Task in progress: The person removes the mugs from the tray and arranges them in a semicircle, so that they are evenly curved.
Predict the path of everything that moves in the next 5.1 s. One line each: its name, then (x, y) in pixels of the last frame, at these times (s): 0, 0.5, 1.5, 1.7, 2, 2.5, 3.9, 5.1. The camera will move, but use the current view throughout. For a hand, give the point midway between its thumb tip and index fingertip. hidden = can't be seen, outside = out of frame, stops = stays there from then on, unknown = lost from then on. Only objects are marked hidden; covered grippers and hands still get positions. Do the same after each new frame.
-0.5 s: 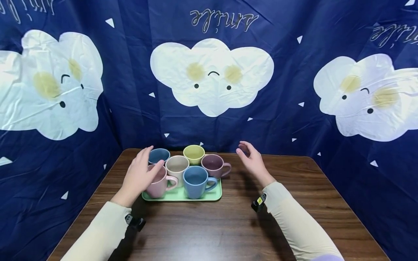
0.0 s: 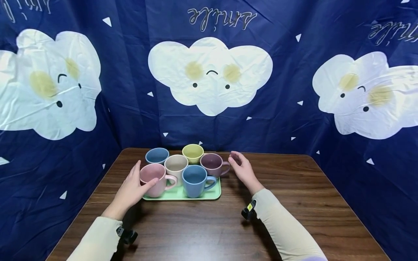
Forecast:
purple mug: (212, 165) (212, 165) (212, 165) (211, 164) (212, 164) (219, 163) (235, 161) (234, 162)
left hand: (141, 169) (140, 182) (145, 189) stops
right hand: (225, 156) (221, 159) (216, 164) (217, 165) (218, 165) (225, 161) (242, 162) (245, 161)

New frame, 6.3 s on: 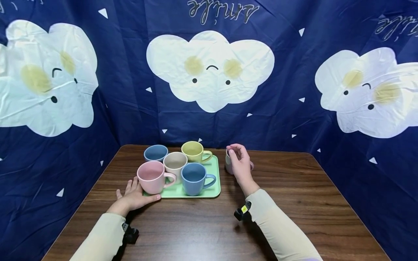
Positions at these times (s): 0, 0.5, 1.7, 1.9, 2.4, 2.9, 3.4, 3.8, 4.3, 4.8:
blue mug: (193, 178) (193, 178) (193, 179) (194, 179) (195, 177) (199, 171) (207, 162) (215, 154) (223, 146) (233, 140)
right hand: (225, 149) (211, 161) (202, 176) (202, 176) (203, 174) (208, 167) (216, 159) (223, 150) (232, 142) (242, 137)

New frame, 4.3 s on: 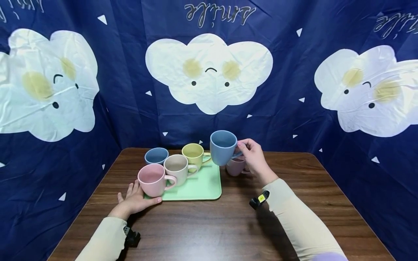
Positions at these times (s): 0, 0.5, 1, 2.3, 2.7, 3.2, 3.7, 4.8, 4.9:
blue mug: (223, 148) (232, 141) (240, 137) (253, 137) (252, 140) (251, 146) (250, 149) stops
right hand: (232, 144) (242, 138) (249, 134) (261, 136) (260, 140) (257, 147) (256, 150) (253, 154) (253, 154)

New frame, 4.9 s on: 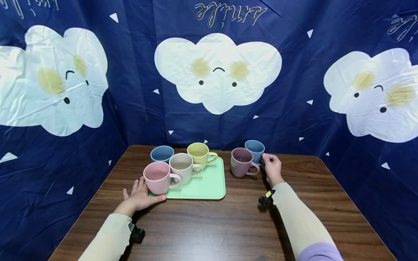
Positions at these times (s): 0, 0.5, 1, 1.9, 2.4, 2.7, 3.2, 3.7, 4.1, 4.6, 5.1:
yellow mug: (199, 154) (199, 154) (199, 154) (199, 154) (199, 154) (199, 154) (199, 154) (198, 155) (199, 153) (201, 148) (207, 141)
right hand: (259, 155) (264, 148) (254, 134) (212, 139) (206, 146) (205, 149) (204, 153) (204, 155) (205, 153) (208, 146) (214, 139)

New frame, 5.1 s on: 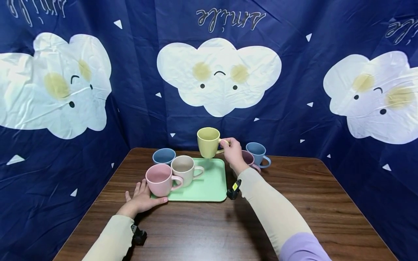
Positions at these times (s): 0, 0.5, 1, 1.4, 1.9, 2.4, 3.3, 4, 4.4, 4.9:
yellow mug: (208, 143) (220, 137) (235, 133) (246, 132) (258, 131) (273, 132) (279, 141) (277, 147) (276, 150) (275, 152)
right hand: (216, 141) (228, 136) (244, 132) (255, 132) (268, 133) (282, 134) (288, 144) (285, 150) (284, 153) (283, 155)

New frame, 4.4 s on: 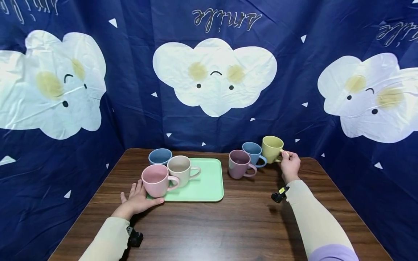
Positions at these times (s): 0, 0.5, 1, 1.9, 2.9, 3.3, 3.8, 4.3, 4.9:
right hand: (279, 152) (279, 154) (278, 157) (277, 159) (283, 146) (267, 126) (221, 132) (197, 153) (186, 167)

